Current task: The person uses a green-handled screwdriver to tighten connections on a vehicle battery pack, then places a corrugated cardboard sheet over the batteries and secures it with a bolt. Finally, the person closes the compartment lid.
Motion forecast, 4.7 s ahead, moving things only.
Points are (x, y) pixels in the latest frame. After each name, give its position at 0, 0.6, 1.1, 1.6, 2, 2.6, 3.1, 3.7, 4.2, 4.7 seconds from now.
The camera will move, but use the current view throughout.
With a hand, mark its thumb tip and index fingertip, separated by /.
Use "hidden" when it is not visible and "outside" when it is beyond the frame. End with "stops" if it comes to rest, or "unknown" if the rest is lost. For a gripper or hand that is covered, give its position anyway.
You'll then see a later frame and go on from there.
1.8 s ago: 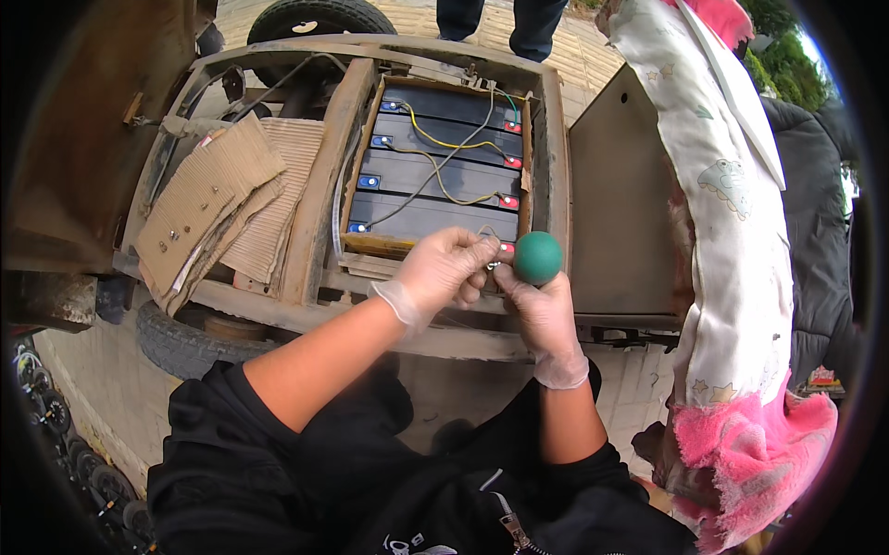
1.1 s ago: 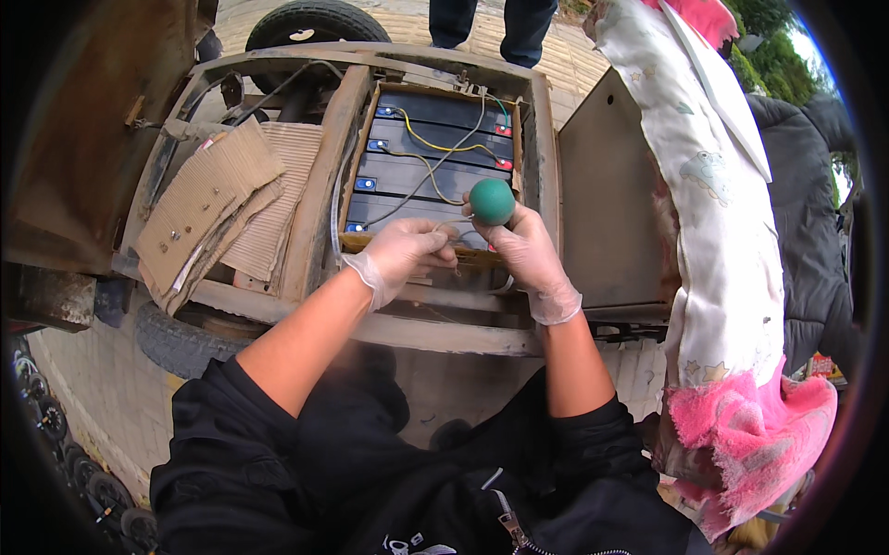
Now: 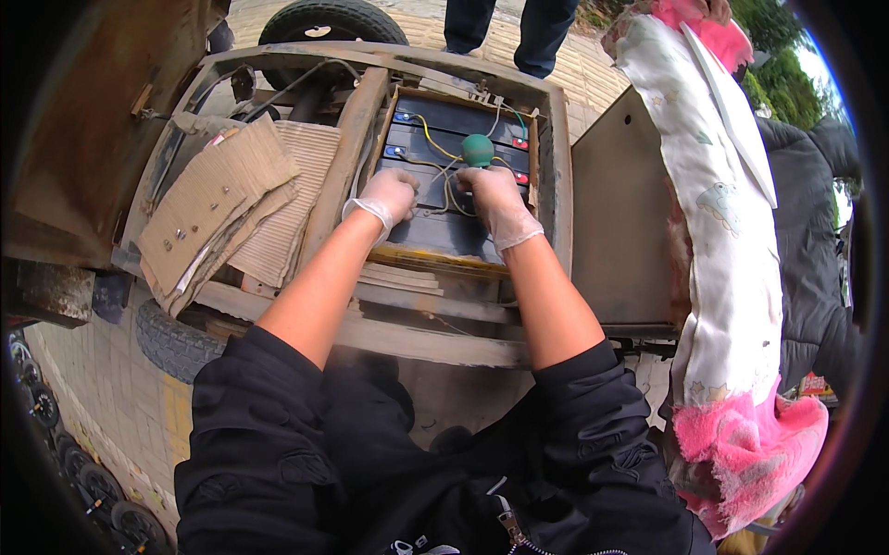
green ball-handled screwdriver: (478, 153) (485, 156) (447, 182) (424, 147) (405, 162) (404, 157) (398, 162) (449, 139) (461, 142) (459, 143)
short grey jumper wire: (447, 194) (451, 194) (420, 204) (411, 202) (408, 214) (407, 215) (406, 212) (416, 194) stops
left hand: (414, 190)/(418, 189) (426, 205)/(414, 204) (388, 171)/(385, 170) (398, 176)/(396, 174) (391, 179)/(396, 174) (394, 185)/(397, 170) (394, 192)/(395, 187) (387, 192)/(390, 184) stops
right hand: (456, 168)/(460, 179) (463, 174)/(459, 182) (441, 197)/(441, 198) (421, 165)/(421, 161) (397, 181)/(396, 176) (395, 184)/(401, 179) (398, 184)/(394, 185) (421, 162)/(421, 162) (429, 168)/(441, 157) (426, 166)/(439, 151)

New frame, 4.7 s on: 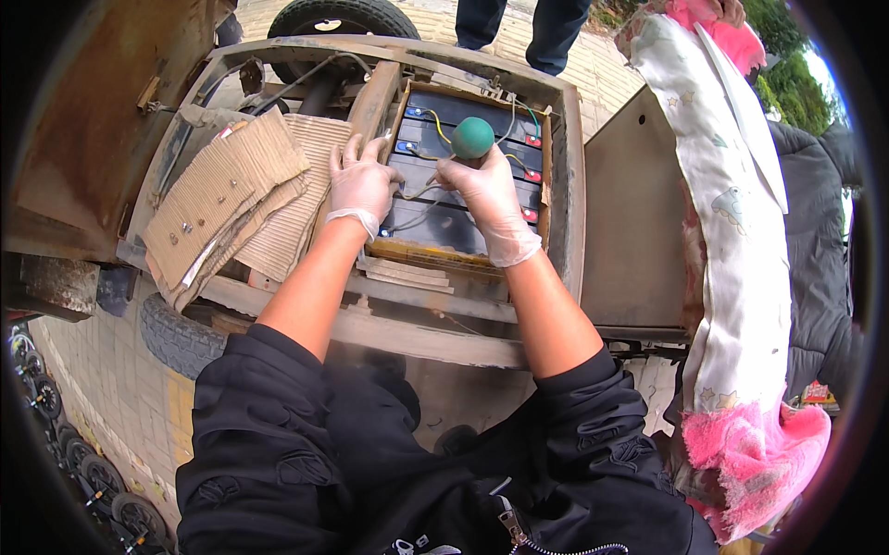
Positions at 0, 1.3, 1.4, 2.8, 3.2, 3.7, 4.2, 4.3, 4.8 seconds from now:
green ball-handled screwdriver: (472, 139) (423, 155) (423, 155) (394, 138) (389, 138) (388, 139) (404, 141) stops
short grey jumper wire: (431, 186) (411, 195) (410, 195) hidden (443, 186) (439, 204) (440, 206) stops
left hand: (394, 191)/(400, 179) (392, 188)/(393, 180) (393, 187)/(393, 180) (407, 142)/(394, 120) (394, 137)/(392, 119) (399, 141)/(391, 118) (411, 143)/(409, 112) (407, 144)/(405, 115) (416, 142)/(402, 129)
right hand: (439, 162)/(452, 147) (405, 166)/(426, 143) (404, 166)/(426, 144) (389, 167)/(393, 156) (465, 206)/(466, 196) (462, 221)/(454, 213) (443, 234)/(454, 222) (430, 247)/(455, 223) (430, 266)/(451, 228)

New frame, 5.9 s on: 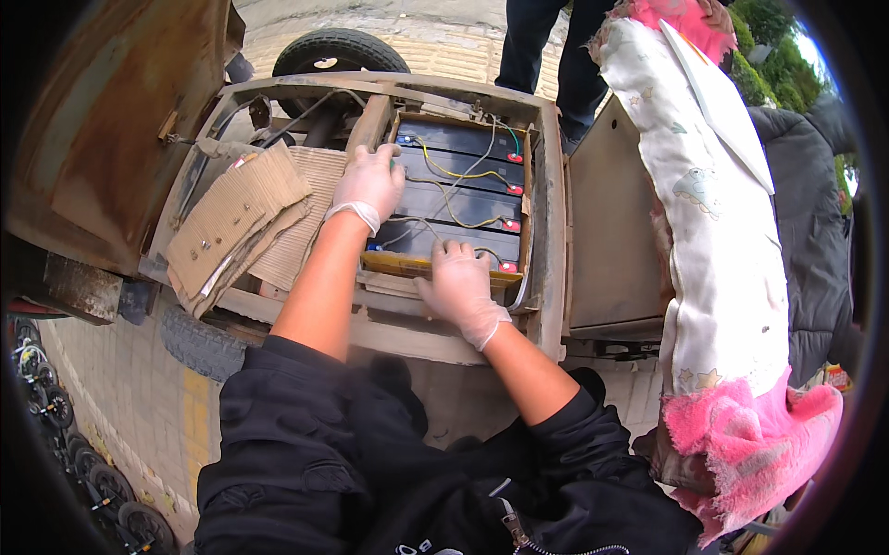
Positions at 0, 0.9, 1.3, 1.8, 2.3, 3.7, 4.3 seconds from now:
right hand: (423, 282)/(442, 246) (449, 217)/(449, 221) stops

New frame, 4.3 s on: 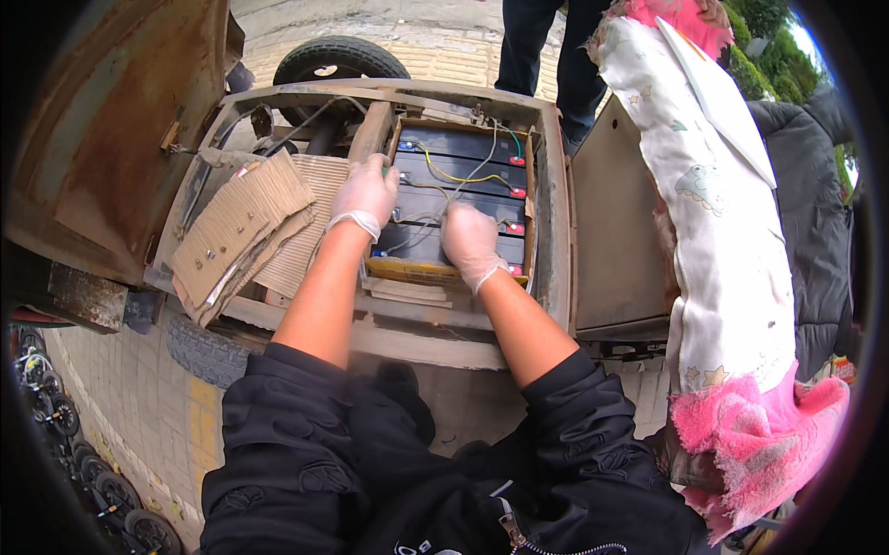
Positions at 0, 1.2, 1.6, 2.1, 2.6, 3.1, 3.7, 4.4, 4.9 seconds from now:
short grey jumper wire: (435, 218) (468, 247) (442, 228) (442, 228) (442, 228) (442, 228) (478, 252) (460, 246) (459, 244)
left hand: (395, 175)/(386, 163) (396, 182)/(379, 162) (398, 179)/(381, 165) (397, 194)/(386, 173) (402, 178)/(387, 160) (404, 179)/(396, 172) (409, 162)/(399, 165) (399, 159)/(395, 160) (400, 165)/(397, 167)
right hand: (449, 220)/(451, 221) (395, 250)/(402, 224) (428, 263)/(444, 236) (422, 275)/(442, 239) (421, 277)/(442, 241) unknown

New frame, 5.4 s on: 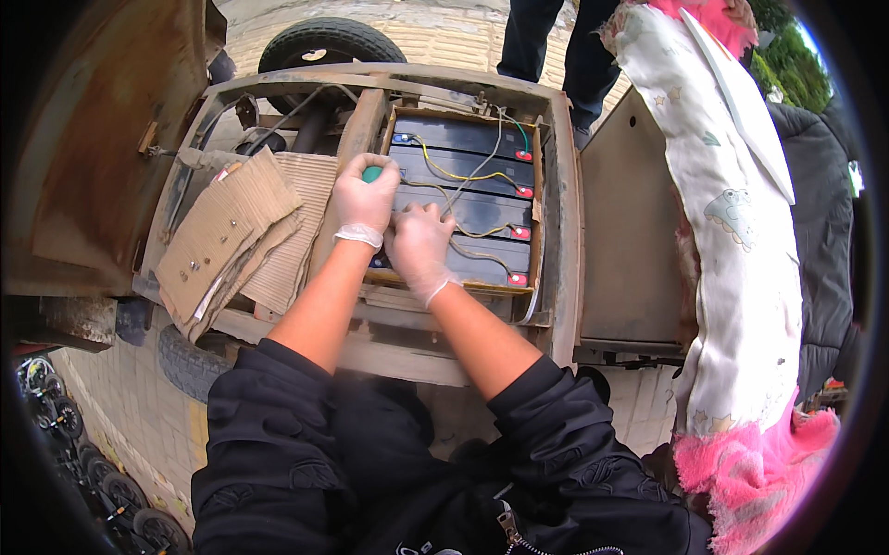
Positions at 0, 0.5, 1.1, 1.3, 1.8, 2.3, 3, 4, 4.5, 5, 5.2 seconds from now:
green ball-handled screwdriver: (372, 173) (373, 176) (377, 169) (385, 172) (378, 169) (369, 161) (432, 141) hidden hidden (785, 341) (785, 341)
short grey jumper wire: (460, 251) (459, 252) (465, 252) (458, 222) stops
left hand: (392, 165)/(390, 168) (396, 171)/(392, 174) (401, 168)/(394, 167) (412, 176)/(394, 158) (396, 177)/(367, 152) (397, 158)/(367, 142) (460, 140)/(444, 113) (773, 355)/(795, 321) (773, 347)/(778, 335) (712, 265)/(684, 291) (414, 210)/(436, 229)
right hand: (388, 230)/(393, 229) (388, 230)/(393, 228) (389, 228)/(396, 223) (427, 248)/(437, 233) (474, 296)/(484, 279) (435, 281)/(456, 245) (450, 316)/(469, 275) (483, 375)/(502, 310) (512, 413)/(524, 331) (445, 356)/(454, 312) (418, 317)/(428, 278)

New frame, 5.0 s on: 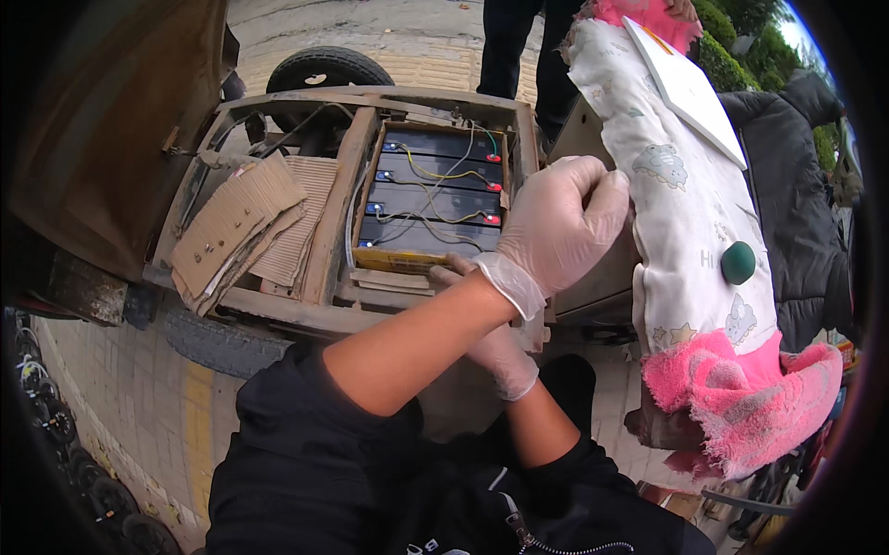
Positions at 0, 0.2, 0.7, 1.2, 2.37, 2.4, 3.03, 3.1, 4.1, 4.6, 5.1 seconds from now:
left hand: (618, 181)/(605, 211) (396, 177)/(413, 194) (269, 273)/(282, 271) (241, 274)/(255, 265) (209, 274)/(222, 262) (208, 274)/(222, 262) (203, 277)/(212, 265) (203, 276)/(213, 265) (198, 274)/(207, 264) (169, 272)/(174, 272) (160, 273)/(170, 265)
right hand: (425, 312)/(432, 274) (402, 280)/(411, 249) (270, 205)/(269, 199) (259, 208)/(259, 207) (224, 245)/(225, 240) (222, 245)/(224, 241) (216, 247)/(218, 247) (215, 249)/(216, 246) (209, 231)/(217, 225) (243, 250)/(255, 263) (230, 242)/(246, 253)

